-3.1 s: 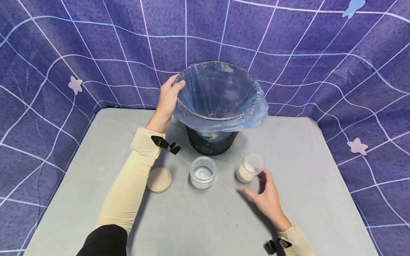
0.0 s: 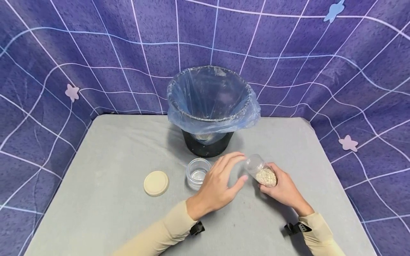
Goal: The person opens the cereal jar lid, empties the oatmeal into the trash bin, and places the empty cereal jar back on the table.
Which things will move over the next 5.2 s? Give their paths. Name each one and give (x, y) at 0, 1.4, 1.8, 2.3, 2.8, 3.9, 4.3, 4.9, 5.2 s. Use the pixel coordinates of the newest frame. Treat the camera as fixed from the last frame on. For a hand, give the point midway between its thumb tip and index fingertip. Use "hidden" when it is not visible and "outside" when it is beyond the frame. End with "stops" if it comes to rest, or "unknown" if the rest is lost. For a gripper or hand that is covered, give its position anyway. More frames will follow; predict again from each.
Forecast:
clear plastic oatmeal jar: (262, 172) (259, 179) (258, 178) (256, 178) (256, 178) (259, 177) (260, 182) (258, 180) (257, 180)
clear round plastic lid: (254, 164) (250, 169) (249, 167) (247, 166) (247, 165) (249, 168) (250, 174) (248, 169) (247, 169)
left hand: (241, 167) (257, 167) (256, 164) (254, 162) (253, 162) (256, 165) (258, 173) (256, 162) (256, 160)
right hand: (256, 177) (249, 181) stops

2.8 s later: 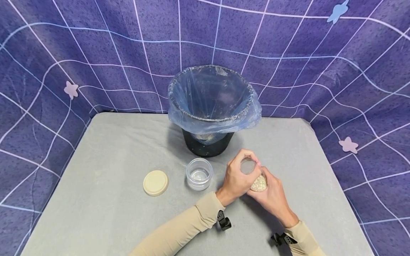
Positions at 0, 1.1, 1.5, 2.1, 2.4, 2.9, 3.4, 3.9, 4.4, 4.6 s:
clear plastic oatmeal jar: (256, 178) (259, 178) (261, 183) (258, 181) (258, 180) (256, 178) (259, 181) (263, 192) (261, 188) (261, 187)
clear round plastic lid: (248, 166) (250, 169) (250, 175) (249, 170) (248, 170) (247, 166) (250, 172) (253, 182) (251, 178) (252, 177)
left hand: (254, 163) (257, 166) (259, 174) (257, 163) (257, 161) (255, 158) (259, 168) (263, 182) (260, 175) (260, 175)
right hand: (245, 180) (249, 180) (248, 183) (247, 183) (247, 180) (246, 178) (247, 182) (248, 198) (247, 194) (248, 192)

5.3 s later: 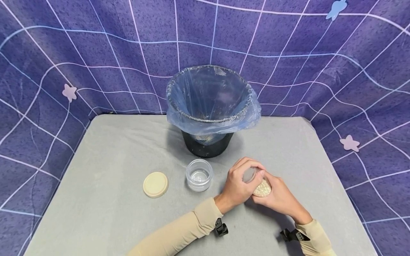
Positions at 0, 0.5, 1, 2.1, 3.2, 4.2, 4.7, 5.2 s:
clear plastic oatmeal jar: (260, 185) (265, 193) (264, 194) (262, 186) (264, 182) (262, 180) stops
clear round plastic lid: (251, 175) (255, 186) (254, 186) (254, 177) (256, 172) (253, 170) stops
left hand: (259, 171) (265, 186) (264, 187) (261, 175) (263, 171) (260, 168) stops
right hand: (248, 185) (250, 198) (251, 202) (249, 188) (251, 188) (250, 181) (250, 185) (252, 182)

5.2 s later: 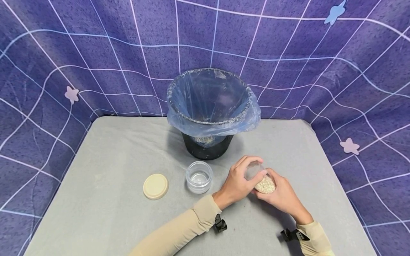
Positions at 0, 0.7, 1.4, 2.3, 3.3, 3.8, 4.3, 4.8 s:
clear plastic oatmeal jar: (263, 181) (268, 179) (282, 175) (279, 173) (284, 169) (284, 168) (284, 163) (278, 156)
clear round plastic lid: (254, 170) (248, 166) (249, 180) (246, 184) stops
left hand: (259, 167) (253, 162) (251, 180) (248, 186) (227, 163) (159, 95) (162, 79) (173, 87)
right hand: (251, 184) (257, 183) (270, 180) (268, 178) (272, 174) (272, 173) (272, 169) (268, 161)

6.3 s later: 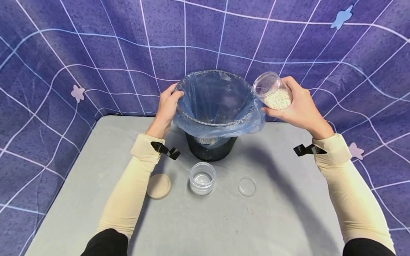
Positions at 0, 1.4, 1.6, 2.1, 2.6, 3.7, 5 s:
clear plastic oatmeal jar: (272, 92) (245, 78) (243, 78) (238, 81) stops
right hand: (265, 99) (244, 84) (242, 84) (238, 85) (236, 84) (236, 84) (238, 81)

